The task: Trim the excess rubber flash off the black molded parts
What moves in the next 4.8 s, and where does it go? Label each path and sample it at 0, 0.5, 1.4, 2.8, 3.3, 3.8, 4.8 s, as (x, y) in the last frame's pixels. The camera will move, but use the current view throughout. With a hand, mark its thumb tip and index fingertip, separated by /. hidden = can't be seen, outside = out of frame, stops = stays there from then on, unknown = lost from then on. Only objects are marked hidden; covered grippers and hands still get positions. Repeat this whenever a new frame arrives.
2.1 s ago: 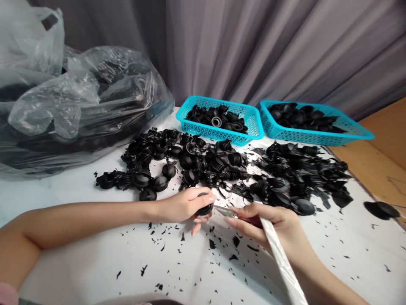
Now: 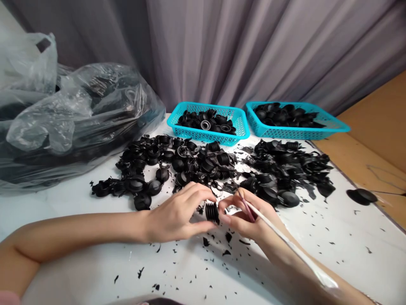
white-handled trimming knife: (289, 242) (299, 221) (300, 216) (301, 232) (303, 230) (300, 230) (307, 234)
pink thread snips: (246, 206) (247, 195) (249, 191) (246, 197) (245, 196) (244, 196) (244, 199)
black ribbed rubber part: (212, 213) (215, 211) (214, 212) (219, 215) (219, 216) (218, 216) (218, 222)
left hand: (217, 227)/(217, 206) (220, 225)/(211, 209) (217, 219)/(206, 208) (219, 222)/(214, 214) (220, 219)/(214, 216) (219, 221)/(215, 215) (214, 216)/(210, 220)
right hand: (218, 214)/(239, 212) (224, 208)/(244, 207) (227, 205)/(247, 208) (225, 205)/(245, 212) (225, 204)/(248, 212) (225, 204)/(247, 212) (226, 215)/(235, 217)

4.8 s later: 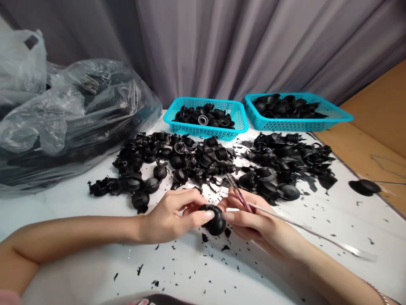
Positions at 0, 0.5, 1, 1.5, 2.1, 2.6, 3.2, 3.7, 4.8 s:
white-handled trimming knife: (304, 229) (302, 251) (283, 251) (285, 252) (307, 244) (239, 230) (279, 197) (245, 176) (263, 205)
pink thread snips: (240, 195) (244, 199) (247, 200) (243, 202) (243, 198) (224, 210) stops
black ribbed rubber part: (214, 219) (212, 212) (209, 210) (211, 218) (212, 219) (204, 217) (205, 216) (196, 195) (198, 199)
left hand: (210, 213)/(206, 217) (211, 205)/(202, 211) (214, 226)/(206, 196) (214, 228)/(207, 213) (207, 215)/(206, 218) (200, 213)/(198, 219) (202, 213)/(200, 216) (193, 192)/(193, 196) (195, 195)/(191, 201)
right hand: (221, 212)/(231, 213) (219, 213)/(243, 214) (221, 208)/(247, 216) (218, 207)/(227, 211) (220, 207)/(242, 213) (217, 208)/(228, 206) (224, 195)/(241, 209) (206, 180)/(226, 190) (204, 194)/(204, 201)

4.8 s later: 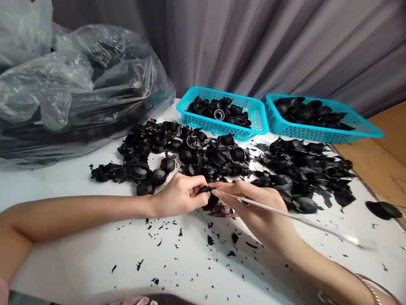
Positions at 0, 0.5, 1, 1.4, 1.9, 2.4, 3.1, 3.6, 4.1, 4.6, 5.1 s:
white-handled trimming knife: (292, 217) (286, 180) outside hidden hidden hidden hidden (391, 209) (385, 228) (363, 276) (363, 279)
black ribbed rubber part: (209, 197) (210, 200) (228, 80) hidden hidden hidden hidden hidden hidden hidden hidden
black ribbed rubber part: hidden hidden hidden hidden hidden (221, 160) (231, 188) (222, 190) (223, 191) (225, 192) (220, 186)
cluster of black rubber parts joined by flash: hidden hidden hidden hidden hidden hidden (237, 225) (228, 227) (228, 227) (229, 226) (225, 221)
left hand: (206, 194)/(201, 199) (209, 195)/(203, 200) (227, 82)/(219, 86) (225, 123)/(224, 124) (202, 176)/(208, 183) (200, 165)/(230, 159) (230, 198)/(238, 167) (224, 205)/(226, 168) (223, 205)/(226, 174) (233, 213)/(237, 177) (230, 196)/(234, 179)
right hand: (219, 194)/(217, 201) (227, 178)/(240, 190) (319, 135)/(308, 150) outside unknown

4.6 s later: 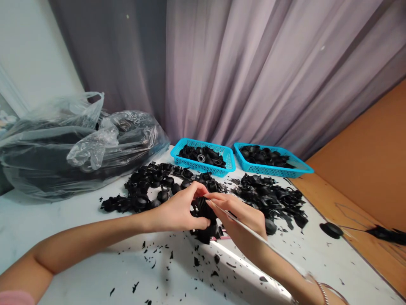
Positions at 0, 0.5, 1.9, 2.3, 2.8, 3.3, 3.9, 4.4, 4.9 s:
white-handled trimming knife: (261, 241) (262, 244) (225, 246) (232, 248) (229, 251) (237, 239) (259, 220) (233, 214) (249, 216)
black ribbed rubber part: (202, 208) (200, 204) (193, 206) (194, 215) (194, 222) (189, 211) (180, 185) (187, 200) (192, 213)
cluster of black rubber parts joined by flash: (206, 230) (203, 228) (205, 228) (210, 230) (219, 243) (217, 257) (234, 234) (211, 228) (209, 231)
left hand: (207, 221)/(209, 198) (205, 210)/(208, 200) (204, 232)/(192, 205) (202, 240)/(179, 212) (199, 241)/(182, 223) (193, 223)/(178, 214) (186, 185)/(177, 193) (192, 208)/(183, 214) (197, 224)/(177, 218)
right hand: (213, 204)/(209, 211) (213, 204)/(210, 212) (200, 216)/(194, 211) (199, 223)/(204, 229) (196, 241)/(205, 238) (197, 224)/(213, 236) (222, 200)/(236, 213) (213, 187)/(210, 185) (212, 207)/(220, 221)

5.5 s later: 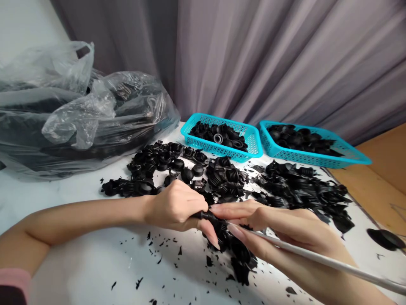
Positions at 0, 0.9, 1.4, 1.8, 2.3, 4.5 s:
white-handled trimming knife: (314, 257) (250, 262) (326, 236) (326, 226) (325, 234) (330, 236)
black ribbed rubber part: (208, 220) (206, 206) (210, 220) (204, 205) (214, 203) (218, 210)
left hand: (223, 247)/(189, 223) (219, 212)/(203, 219) (220, 236)/(195, 230) (216, 214)/(189, 215) (217, 193)/(221, 206) (215, 201)/(222, 216)
right hand: (239, 224)/(235, 245) (229, 231)/(215, 229) (241, 199)/(234, 206) (238, 206)/(245, 226) (236, 208)/(237, 221) (238, 211)/(237, 225)

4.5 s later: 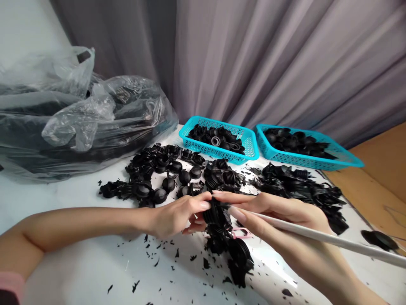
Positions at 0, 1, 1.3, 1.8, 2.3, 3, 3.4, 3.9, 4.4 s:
white-handled trimming knife: (317, 236) (282, 258) (283, 257) (321, 232) (299, 255) (278, 259) (242, 254) (243, 265) hidden
black ribbed rubber part: (214, 212) (212, 218) (216, 216) (203, 184) (209, 198) (210, 219) (207, 215) (210, 222) (206, 209)
left hand: (211, 203)/(218, 218) (211, 208)/(193, 227) (210, 215)/(199, 223) (196, 186)/(200, 188) (205, 203)/(211, 194) (213, 236)/(216, 199) (208, 228)/(213, 216) (210, 240)/(201, 231) (203, 212)/(194, 205)
right hand: (232, 212)/(231, 227) (223, 216)/(219, 228) (225, 209)/(222, 217) (252, 191)/(242, 202) (240, 209)/(232, 218) (237, 218)/(235, 216) (212, 223)/(225, 231) (223, 237)/(230, 256) unknown

